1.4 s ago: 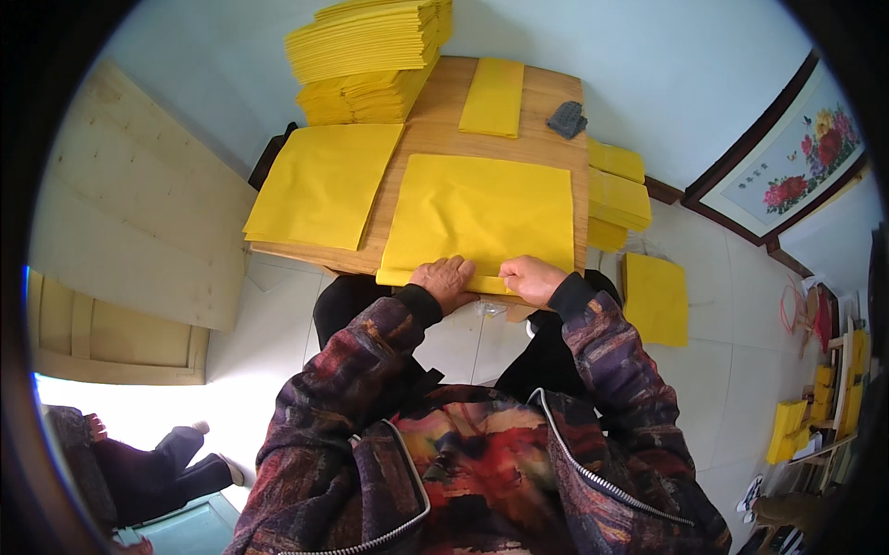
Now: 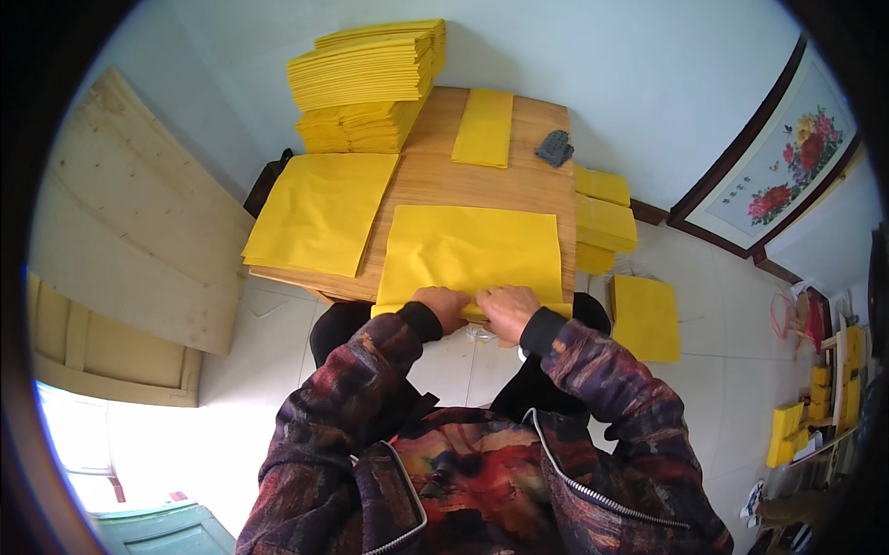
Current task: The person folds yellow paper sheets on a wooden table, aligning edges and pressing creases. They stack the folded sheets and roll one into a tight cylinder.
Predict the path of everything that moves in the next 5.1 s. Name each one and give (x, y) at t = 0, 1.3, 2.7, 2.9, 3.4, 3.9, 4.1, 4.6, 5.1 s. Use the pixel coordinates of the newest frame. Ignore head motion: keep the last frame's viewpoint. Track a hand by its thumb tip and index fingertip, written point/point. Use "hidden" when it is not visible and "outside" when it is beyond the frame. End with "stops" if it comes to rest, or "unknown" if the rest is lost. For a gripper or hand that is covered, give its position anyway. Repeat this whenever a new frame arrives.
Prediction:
yellow paper sheets: (472, 259) (470, 270) (472, 298) (473, 320) (466, 329) (457, 326) (452, 326) (451, 336) (444, 330)
left hand: (463, 327)/(461, 309) (460, 327)/(457, 310) (458, 338)/(457, 317) (458, 335)/(456, 308) (446, 349)/(450, 327) (428, 346)/(432, 324) (430, 338)/(435, 316) (427, 342)/(432, 327) (428, 318)/(426, 316)
right hand: (488, 321)/(489, 306) (491, 319)/(494, 303) (498, 326)/(497, 309) (493, 330)/(493, 313) (486, 343)/(485, 316) (478, 355)/(477, 322) (472, 366)/(469, 342) (472, 373)/(469, 345) (465, 376)/(466, 364)

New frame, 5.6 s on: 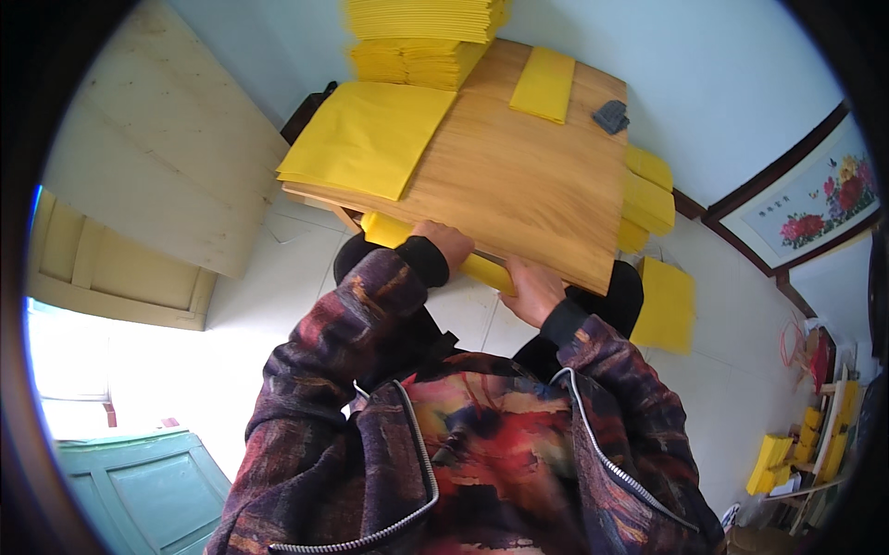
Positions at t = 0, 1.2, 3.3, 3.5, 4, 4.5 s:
yellow paper sheets: (476, 268) (530, 146) (519, 214) (519, 218) (469, 189) (451, 241)
left hand: (450, 262)/(453, 255) (563, 207)/(553, 190) (538, 260)/(538, 208) (543, 260)/(542, 207) (498, 192)/(496, 182) (431, 173)/(448, 171)
right hand: (504, 293)/(514, 271) (499, 223)/(513, 178) (510, 266)/(505, 109) (536, 265)/(530, 103) (513, 311)/(504, 235) (488, 346)/(475, 329)

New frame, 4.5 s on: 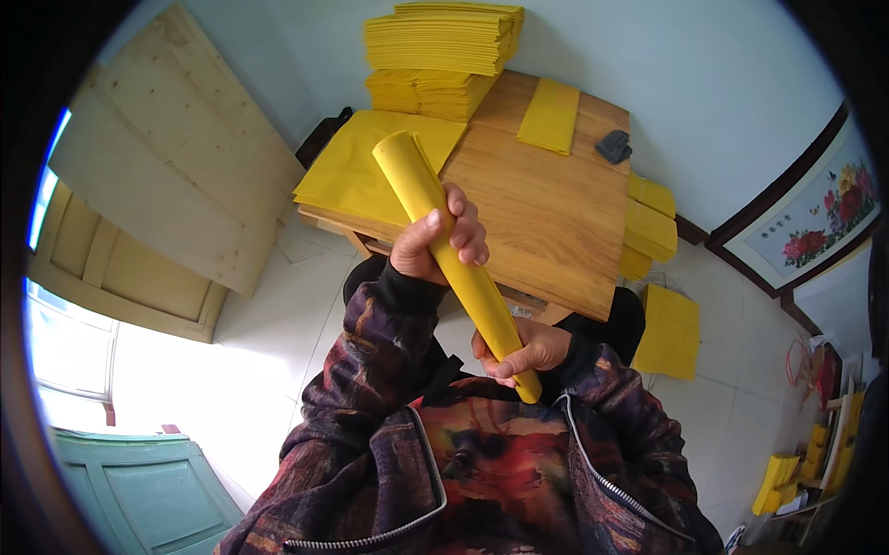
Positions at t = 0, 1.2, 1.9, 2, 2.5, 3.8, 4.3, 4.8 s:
left hand: (441, 205)/(457, 203) (450, 211)/(454, 216) (429, 209)/(441, 219) (432, 209)/(440, 220) (433, 213)/(439, 223) (450, 219)/(449, 227) (452, 221)/(452, 229) (442, 221)/(444, 230)
right hand: (491, 367)/(479, 351) (511, 353)/(512, 334) (501, 343)/(503, 320) (498, 334)/(504, 312) (496, 316)/(492, 304) (492, 329)/(504, 307) (489, 339)/(497, 325) (490, 338)/(497, 315)

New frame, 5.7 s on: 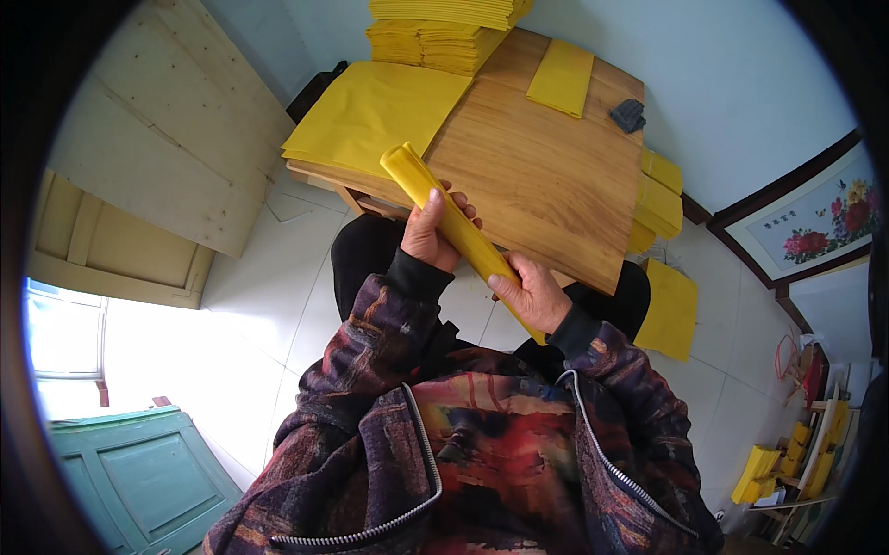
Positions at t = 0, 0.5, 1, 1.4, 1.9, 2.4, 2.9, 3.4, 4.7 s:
yellow paper sheets: (467, 241) (470, 239) (470, 238) (470, 238) (485, 239) (530, 201) (529, 172) (526, 199) (538, 182)
left hand: (434, 193)/(447, 184) (452, 226)/(453, 180) (434, 196)/(448, 181) (451, 215)/(451, 182) (453, 213)/(461, 191) (486, 176)/(494, 165) (466, 234)/(465, 219) (516, 269)/(524, 246) (498, 283)/(526, 248)
right hand: (488, 279)/(491, 269) (488, 282)/(491, 271) (493, 271)/(490, 269) (501, 262)/(491, 275) (511, 258)/(518, 266) (558, 197)/(560, 200) (562, 143)/(556, 144) (566, 129)/(560, 128) (584, 110)/(592, 106)

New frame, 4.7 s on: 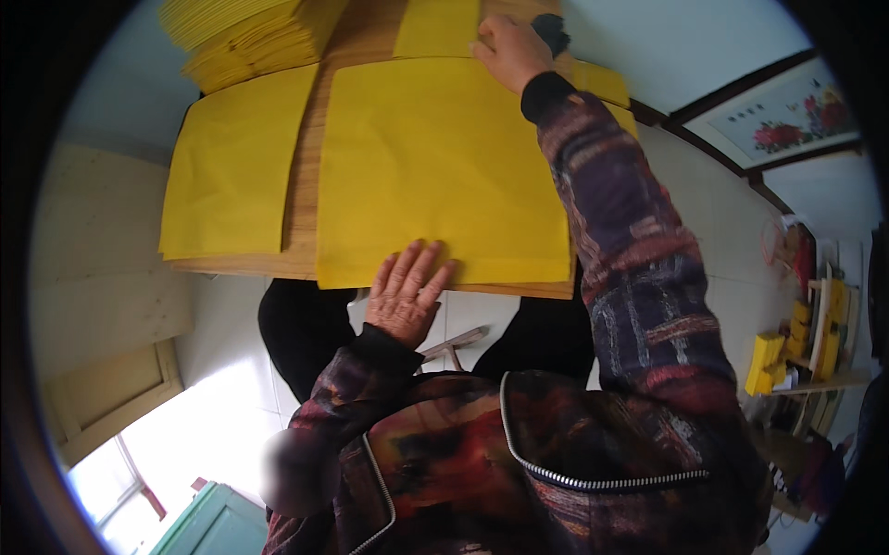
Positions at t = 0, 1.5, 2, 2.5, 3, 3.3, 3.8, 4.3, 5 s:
yellow paper sheets: (442, 169) (439, 170) (439, 167) (441, 166) (444, 189) (444, 192) (442, 193) (445, 193) (446, 173)
left hand: (433, 305)/(450, 262) (395, 262)/(364, 214) (370, 255)/(342, 220) (388, 284)/(378, 228) (339, 284)/(357, 257) (328, 281)/(345, 259) (313, 266)/(338, 235) (324, 269)/(344, 237) (322, 228)/(325, 225)
right hand: (481, 47)/(490, 38) (541, 232)/(537, 218) (542, 225)/(538, 212) (516, 230)/(519, 204) (527, 264)/(532, 236) (546, 266)/(538, 241) (563, 273)/(540, 249) (568, 279)/(543, 250) (569, 250)/(562, 219)

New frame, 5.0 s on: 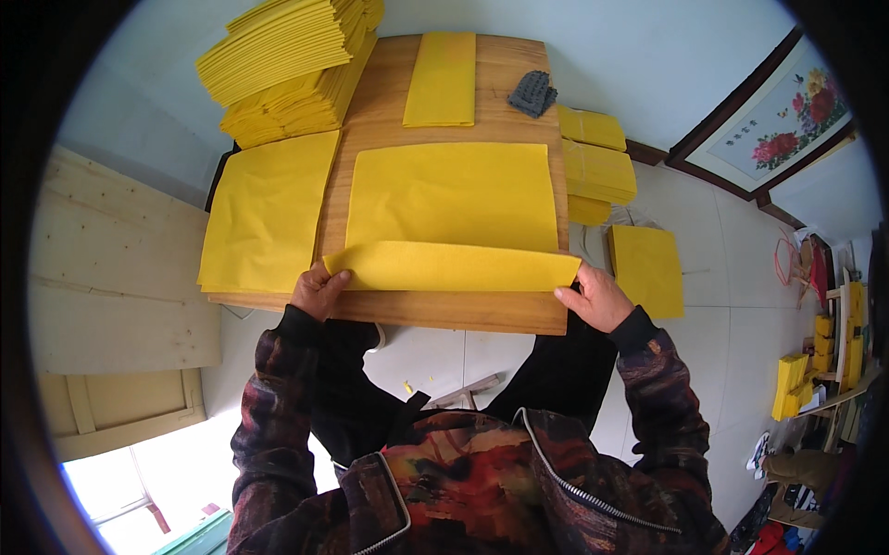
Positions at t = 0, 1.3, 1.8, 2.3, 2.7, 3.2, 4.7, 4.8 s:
left hand: (346, 274)/(349, 272) (352, 236)/(342, 252) (349, 242)/(338, 257) (349, 239)/(340, 253) (352, 238)/(345, 248) stops
right hand: (564, 289)/(557, 261) (552, 228)/(563, 233) (550, 235)/(561, 234) (551, 232)/(555, 224) stops

